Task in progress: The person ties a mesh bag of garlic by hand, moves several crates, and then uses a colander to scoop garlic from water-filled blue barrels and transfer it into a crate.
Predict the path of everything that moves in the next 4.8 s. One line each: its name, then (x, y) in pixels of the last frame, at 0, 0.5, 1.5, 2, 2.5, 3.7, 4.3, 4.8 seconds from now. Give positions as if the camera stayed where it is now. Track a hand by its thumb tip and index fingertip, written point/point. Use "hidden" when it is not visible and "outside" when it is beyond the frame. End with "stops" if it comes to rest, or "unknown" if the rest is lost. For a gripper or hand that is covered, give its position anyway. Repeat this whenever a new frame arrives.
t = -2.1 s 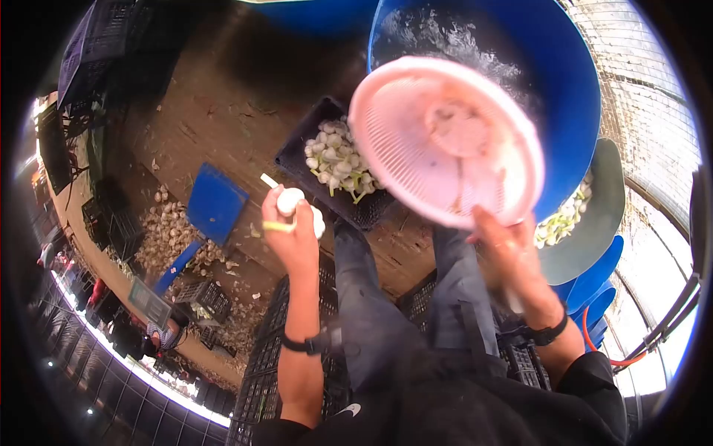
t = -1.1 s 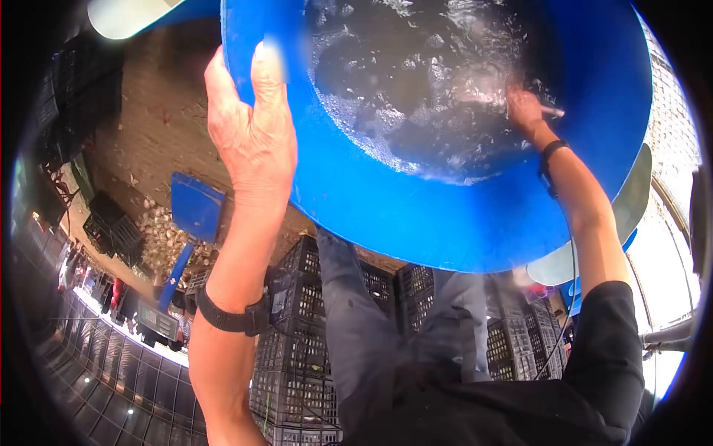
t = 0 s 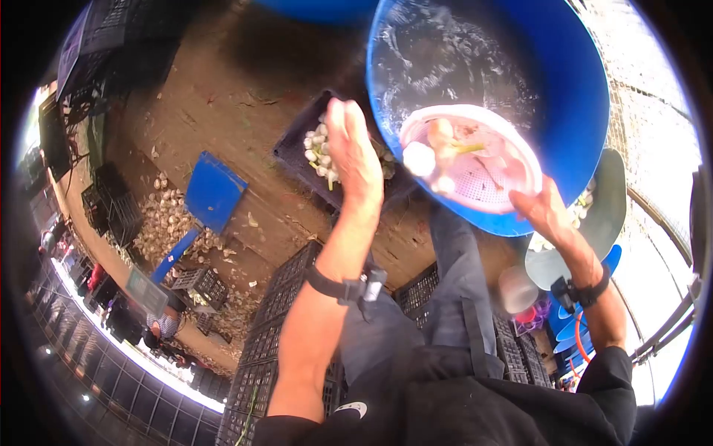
pink plastic colander: (471, 158) (356, 210) (526, 64) (493, 71) (477, 146) (481, 183) (366, 211) (446, 133)
large scoop of garlic bulbs: hidden hidden hidden hidden hidden (467, 180) (322, 201) hidden
left hand: (355, 104)/(349, 97) (228, 235)/(248, 217) (393, 37)/(375, 42) (385, 38)/(373, 47) (391, 37)/(376, 43) (439, 212)/(469, 209) (324, 216)/(337, 211) (282, 163)/(287, 155)
right hand: (514, 197)/(508, 169) (413, 238)/(418, 200) (556, 78)/(560, 54) (522, 80)/(513, 57) (506, 153)/(500, 133) (524, 221)/(524, 191) (397, 241)/(405, 209) (466, 194)/(496, 160)

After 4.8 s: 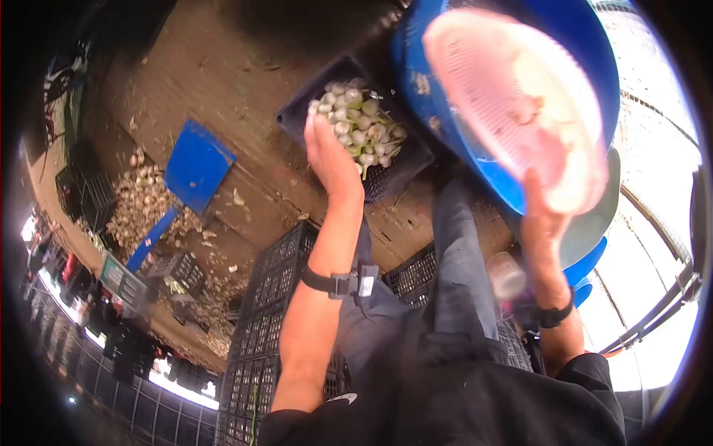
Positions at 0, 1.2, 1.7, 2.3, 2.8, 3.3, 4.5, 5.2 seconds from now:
pink plastic colander: (516, 108) (447, 48) (481, 11) (527, 93) (515, 112) (582, 99) (464, 101) (465, 95)
few white garlic bulbs: hidden hidden outside (533, 69) (522, 78) hidden hidden hidden
left hand: (321, 117)/(316, 112) (461, 8)/(438, 11) (463, 9)/(441, 16) (530, 90)/(524, 62) (521, 110)/(501, 55) (356, 96)/(318, 82) (474, 3)/outside (474, 7)/outside
right hand: (533, 169)/(558, 140) (452, 59)/(453, 64) (491, 42)/(484, 42) (546, 149)/(533, 143) (548, 173)/(535, 168) (586, 141)/(588, 136) (477, 116)/(480, 107) (497, 125)/(485, 119)

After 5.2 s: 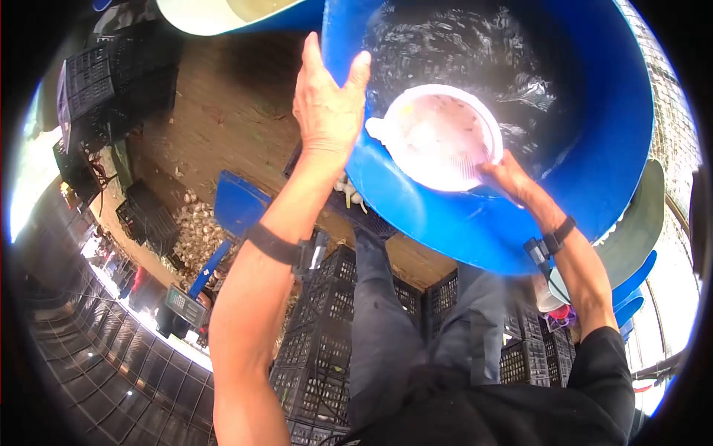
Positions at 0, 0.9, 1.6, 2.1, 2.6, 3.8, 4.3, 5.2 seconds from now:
pink plastic colander: (441, 137) (571, 84) (460, 95) (440, 147) (465, 183) (556, 89) (556, 31) (471, 85)
white garlic bulb with stalk: (412, 120) (352, 104) (381, 90) (381, 91) (433, 187) hidden hidden hidden
left hand: (373, 58)/(321, 38) (381, 108)/(363, 81) (391, 98)/(381, 72) (393, 99)/(385, 73) (445, 207)/(438, 178) (323, 176)/(292, 158) (360, 65)/(329, 62) (371, 71)/(349, 71)
right hand: (481, 169)/(472, 159) (585, 135)/(594, 120) (474, 118)/(476, 106) (474, 170)/(477, 148) (512, 225)/(504, 191) (584, 129)/(600, 106) (582, 65)/(593, 49) (481, 101)/(481, 86)

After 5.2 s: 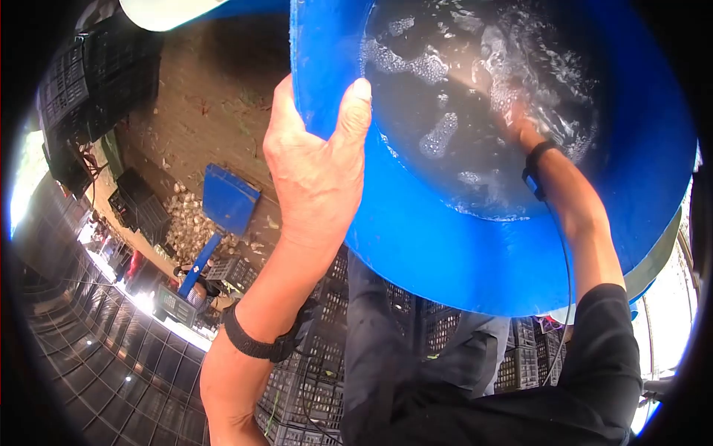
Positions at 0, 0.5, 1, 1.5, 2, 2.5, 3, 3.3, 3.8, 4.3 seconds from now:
pink plastic colander: (490, 84) (455, 141) (485, 187) (563, 146) (456, 0) (471, 116) (465, 191) (492, 234) (507, 270) (623, 119)
white garlic bulb with stalk: hidden hidden (456, 184) (509, 244) (388, 137) (395, 135) (386, 137) (449, 264) (469, 254) (331, 246)
white garlic bulb with stalk: hidden hidden hidden hidden hidden hidden hidden (460, 244) (470, 269) hidden
left hand: (368, 84)/(334, 77) (366, 88)/(333, 74) (408, 144)/(353, 86) (492, 258)/(514, 228) (377, 149)/(379, 112) (382, 151)/(387, 111) (387, 152)/(392, 118) (445, 271)/(446, 243) (463, 271)/(469, 239) (320, 251)/(286, 217)
right hand: (501, 103)/(502, 86) (488, 169)/(492, 146) (526, 228)/(515, 205) (590, 215)/(591, 182) (490, 26)/(484, 1) (501, 138)/(494, 113) (517, 222)/(509, 188) (533, 287)/(522, 243) (550, 331)/(544, 284) (642, 181)/(654, 153)

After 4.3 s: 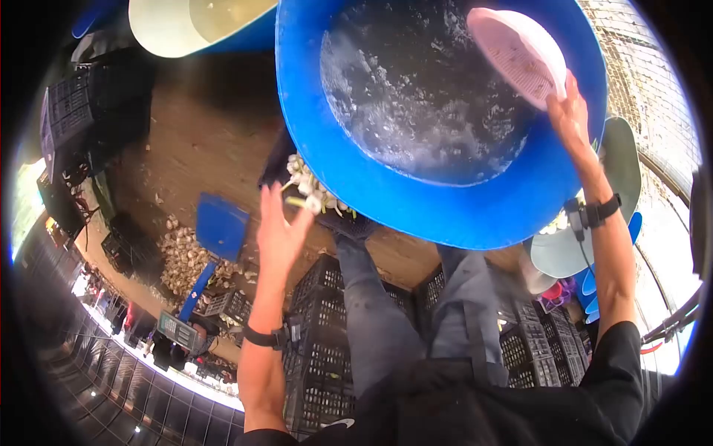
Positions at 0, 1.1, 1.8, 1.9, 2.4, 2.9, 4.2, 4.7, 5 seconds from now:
pink plastic colander: (518, 58) (470, 60) (434, 125) (421, 127) (423, 86) (369, 56) (345, 249) (347, 265) (375, 243)
bunch of garlic bulbs with green stalks: hidden hidden hidden hidden (405, 82) (362, 56) (359, 231) (349, 262) (301, 210)
left hand: (303, 207)/(275, 186) (317, 15)/(296, 18) (319, 21)/(298, 24) (318, 24)/(297, 26) (314, 27)/(294, 23) (318, 27)/(296, 27) (372, 256)/(337, 200) (337, 252)/(349, 242) (278, 224)/(304, 212)
right hand: (551, 95)/(557, 72) (481, 59)/(479, 48) (444, 127)/(445, 118) (434, 130)/(435, 125) (452, 106)/(448, 103) (394, 74)/(393, 63) (379, 314)/(373, 297) (365, 293)/(374, 270) (389, 271)/(397, 253)

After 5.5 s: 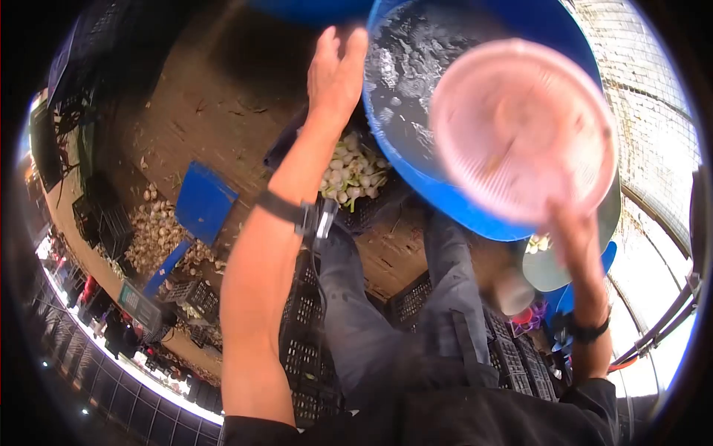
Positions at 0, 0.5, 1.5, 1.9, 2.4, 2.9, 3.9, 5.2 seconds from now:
pink plastic colander: (524, 132) (465, 23) (478, 126) (427, 125) (512, 67) (485, 48) (422, 81) (508, 46)
left hand: (357, 36)/(330, 33) (391, 30)/(366, 30) (390, 34)/(374, 29) (383, 38)/(368, 30) (379, 39)/(363, 30) (382, 40)/(364, 30) (387, 42)/(372, 32) (378, 39)/(363, 29)
right hand: (548, 194)/(545, 186) (500, 37)/(492, 6) (484, 133)/(483, 119) (446, 131)/(443, 126) (532, 91)/(535, 80) (496, 64)/(499, 59) (454, 112)/(455, 112) (534, 78)/(535, 63)

